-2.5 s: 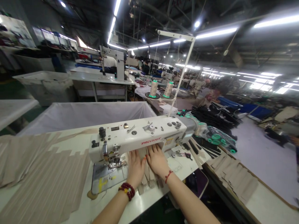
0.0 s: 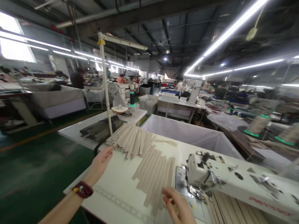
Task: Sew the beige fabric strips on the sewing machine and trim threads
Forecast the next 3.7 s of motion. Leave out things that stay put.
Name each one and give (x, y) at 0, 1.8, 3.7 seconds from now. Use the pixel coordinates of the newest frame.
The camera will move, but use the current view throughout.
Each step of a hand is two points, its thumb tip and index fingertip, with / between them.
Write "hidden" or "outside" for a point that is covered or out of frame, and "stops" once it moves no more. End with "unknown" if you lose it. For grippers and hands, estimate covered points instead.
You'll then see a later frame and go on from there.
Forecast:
large stack of beige fabric strips: (132, 139) hidden (132, 151)
loose beige fabric strip: (164, 141) (155, 145) (132, 128)

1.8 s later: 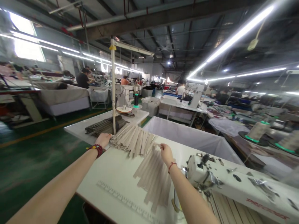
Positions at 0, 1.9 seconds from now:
loose beige fabric strip: (157, 147) (135, 126)
right hand: (158, 146)/(160, 145) (130, 121)/(130, 122)

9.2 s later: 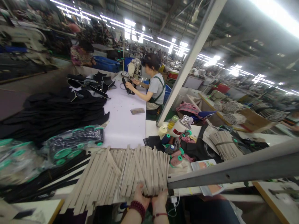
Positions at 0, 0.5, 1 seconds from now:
large stack of beige fabric strips: (143, 171) (135, 172) (133, 173)
left hand: (144, 179)/(147, 180) (119, 189)/(119, 188) (123, 184)/(121, 180)

